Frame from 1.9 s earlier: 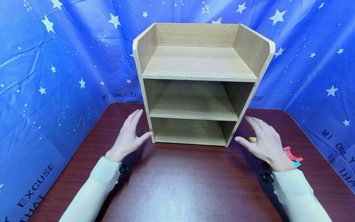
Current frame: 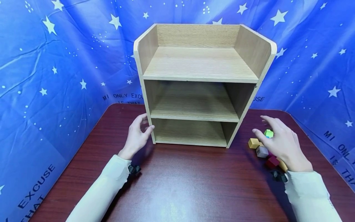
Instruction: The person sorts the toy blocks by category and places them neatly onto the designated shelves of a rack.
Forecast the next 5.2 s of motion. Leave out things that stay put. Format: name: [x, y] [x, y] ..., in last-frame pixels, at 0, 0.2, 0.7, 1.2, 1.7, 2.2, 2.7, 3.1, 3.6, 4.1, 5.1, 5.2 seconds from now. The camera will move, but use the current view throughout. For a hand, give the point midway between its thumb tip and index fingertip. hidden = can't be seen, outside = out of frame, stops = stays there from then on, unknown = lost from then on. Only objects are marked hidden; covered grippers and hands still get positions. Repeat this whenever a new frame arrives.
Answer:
yellow wooden cube: [254, 143] [254, 143] [254, 143] [254, 143] [254, 143] [254, 143] [253, 143] [253, 143] [252, 144] [250, 142] [245, 141] [245, 141]
right hand: [261, 124] [261, 126] [258, 134] [256, 138] [255, 140] [256, 142] [255, 144] [255, 144] [253, 145] [251, 144] [247, 142] [246, 142]

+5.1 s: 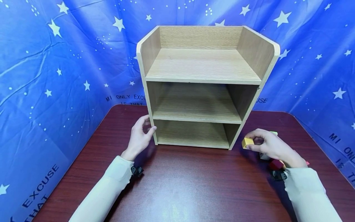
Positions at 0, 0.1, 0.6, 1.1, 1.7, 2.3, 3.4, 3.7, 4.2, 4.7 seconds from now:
yellow wooden cube: [248, 143] [247, 143] [247, 144] [246, 143] [242, 145] [240, 143] [232, 131] [226, 126] [221, 117] [214, 106]
right hand: [250, 144] [249, 144] [250, 144] [248, 144] [244, 146] [241, 145] [234, 133] [228, 128] [222, 118] [215, 106]

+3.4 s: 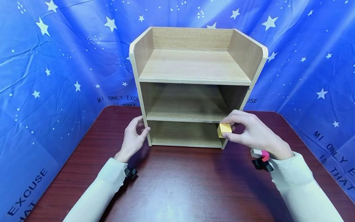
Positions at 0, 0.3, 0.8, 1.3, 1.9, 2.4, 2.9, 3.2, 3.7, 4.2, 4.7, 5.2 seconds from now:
yellow wooden cube: [224, 130] [219, 125] [213, 116] [206, 106] [194, 87] [181, 76] [169, 71] [166, 69] [159, 69] stops
right hand: [226, 133] [220, 127] [215, 118] [208, 107] [194, 86] [180, 74] [168, 70] [165, 66] [158, 66] stops

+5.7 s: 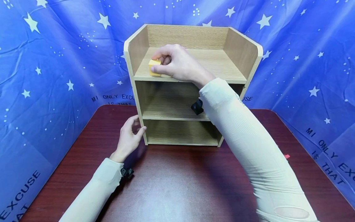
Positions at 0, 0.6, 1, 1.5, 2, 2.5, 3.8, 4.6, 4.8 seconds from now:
right hand: [153, 64] [161, 60] [170, 60] [184, 67] [193, 82] [203, 95] [224, 120] [241, 131] [245, 135]

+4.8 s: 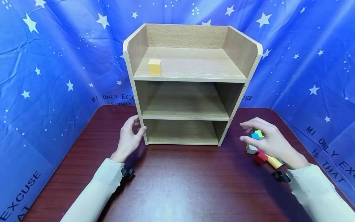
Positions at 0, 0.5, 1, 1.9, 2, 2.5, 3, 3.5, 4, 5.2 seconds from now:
right hand: [245, 134] [249, 141] [251, 143] [253, 146] [253, 147] [253, 148] [252, 148] [251, 148] [252, 148] [249, 148]

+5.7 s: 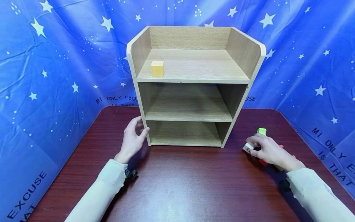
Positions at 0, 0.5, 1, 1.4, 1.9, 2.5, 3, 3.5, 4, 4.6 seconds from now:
whitish-grey wooden cube: [248, 148] [247, 145] [246, 143] [246, 142] [243, 140] [238, 138] [233, 137] [227, 134] [221, 130] [215, 125]
right hand: [252, 148] [250, 144] [250, 142] [249, 141] [246, 138] [241, 138] [236, 137] [230, 134] [224, 130] [217, 125]

